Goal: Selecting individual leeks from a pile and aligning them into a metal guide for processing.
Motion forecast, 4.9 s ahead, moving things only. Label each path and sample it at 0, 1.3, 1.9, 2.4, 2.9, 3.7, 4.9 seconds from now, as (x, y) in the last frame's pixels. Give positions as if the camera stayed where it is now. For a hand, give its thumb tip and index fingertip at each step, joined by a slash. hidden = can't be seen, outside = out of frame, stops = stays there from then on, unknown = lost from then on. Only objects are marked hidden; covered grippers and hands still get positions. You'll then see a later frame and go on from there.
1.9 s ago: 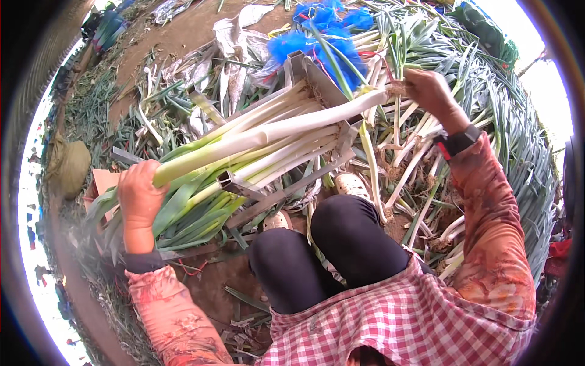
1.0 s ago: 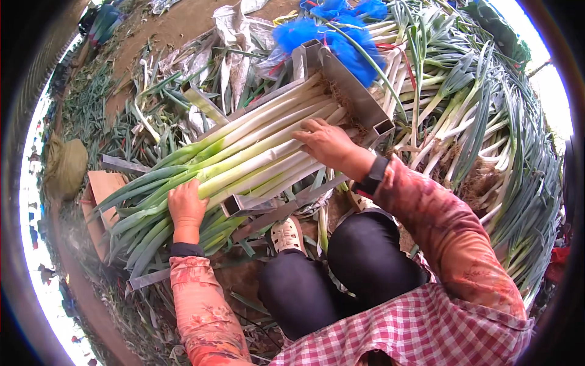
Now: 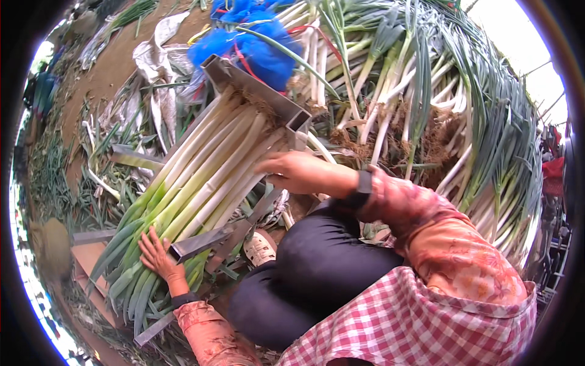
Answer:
long white leek with green top: hidden (284, 50) (162, 201) (192, 193) (196, 199) (196, 197) (197, 191)
left hand: (164, 240)/(150, 228) (190, 262)/(154, 240) (137, 252)/(125, 238) (175, 224)/(165, 215) (178, 227)/(166, 228) (173, 226)/(164, 226) (163, 235)/(150, 218)
right hand: (273, 182)/(259, 172) (367, 115)/(360, 99) (199, 169)/(188, 162) (236, 149)/(230, 144) (238, 160)/(240, 149) (248, 155)/(248, 139) (333, 139)/(328, 134)

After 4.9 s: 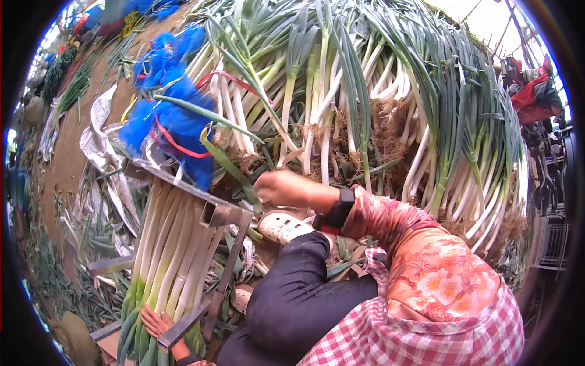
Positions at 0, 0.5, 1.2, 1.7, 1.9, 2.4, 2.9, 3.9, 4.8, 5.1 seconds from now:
curved white leek with roots: hidden hidden hidden hidden hidden hidden hidden (322, 121) (319, 127) (316, 163)
slender leek with long stalk: (325, 119) (325, 119) (323, 110) (358, 116) (352, 112) (352, 112) (352, 112) (352, 112) (352, 112) hidden
right hand: (261, 196)/(257, 190) (323, 116)/(339, 109) (319, 141)/(319, 136) (356, 147)/(355, 143) (345, 130)/(349, 124) (346, 135)/(351, 132) (342, 124)/(345, 111) (318, 134)/(324, 133) (317, 125)/(311, 130) (312, 112)/(283, 120)

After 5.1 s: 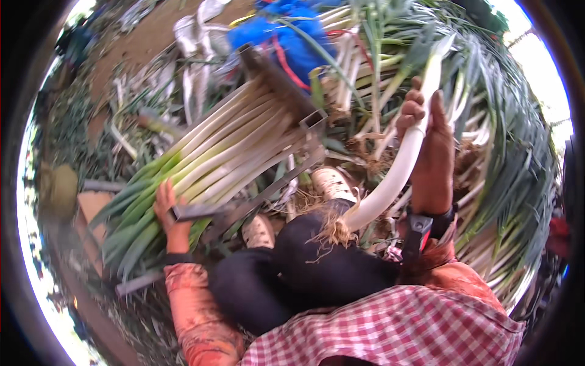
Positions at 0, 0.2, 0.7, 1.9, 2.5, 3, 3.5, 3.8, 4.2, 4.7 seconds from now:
curved white leek with roots: (416, 133) (366, 47) (181, 182) (201, 169) (201, 169) (201, 169) hidden hidden hidden hidden
leek with trimmed green top: (408, 104) (408, 104) (408, 104) (408, 104) (408, 104) (408, 104) (409, 110) (420, 112) (441, 123) (513, 165)
left hand: (181, 200)/(167, 183) (186, 220)/(170, 202) (155, 251)/(131, 243) (195, 226)/(185, 215) (196, 225)/(188, 219) (188, 223)/(180, 220) (184, 227)/(176, 222) (182, 227)/(175, 223) (181, 224)/(170, 219) (194, 226)/(182, 216)
right hand: (436, 94)/(417, 87) (367, 52)/(346, 33) (200, 180)/(183, 170) (281, 161)/(269, 157) (283, 166)/(264, 160) (364, 152)/(366, 146) (390, 124)/(398, 126) (399, 137)/(395, 133) (441, 121)/(433, 123) (516, 172)/(504, 166)

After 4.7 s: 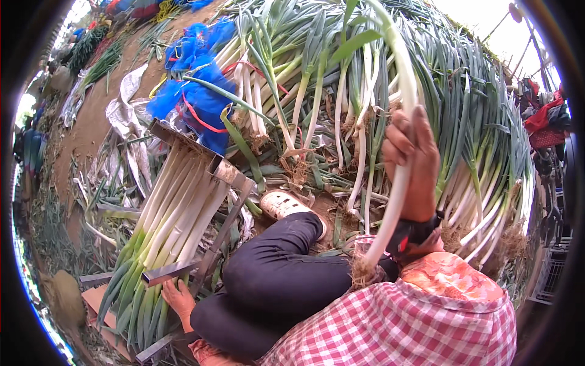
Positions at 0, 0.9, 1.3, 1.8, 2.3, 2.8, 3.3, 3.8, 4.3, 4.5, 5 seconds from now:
leek with trimmed green top: (409, 105) (307, 130) (287, 93) (119, 261) (169, 261) (164, 276) (163, 282) (177, 258) stops
thin leek with forked leaves: (278, 108) (278, 108) (278, 108) (278, 108) (278, 108) (278, 108) (278, 108) (278, 108) (277, 93) (274, 79) (274, 79)
loose green leek leaf: (230, 96) (230, 96) (230, 96) (230, 96) (230, 96) (230, 96) (230, 96) (230, 96) (230, 96) (230, 96) (199, 94)
left hand: (180, 283)/(167, 278) (160, 298)/(141, 286) (180, 305)/(164, 294) (163, 323)/(147, 321) (168, 285)/(160, 278) (171, 279)/(165, 273) (155, 287)/(143, 284) (152, 293)/(141, 288) (153, 297)/(141, 293) stops
right hand: (426, 109)/(409, 110) (312, 150)/(309, 148) (298, 90)/(291, 89) (141, 251)/(125, 249) (191, 242)/(177, 246) (209, 212)/(200, 214) (210, 203)/(205, 201) (232, 206)/(221, 202) (261, 114)/(264, 105) (226, 100)/(235, 73) (211, 109)/(212, 105)

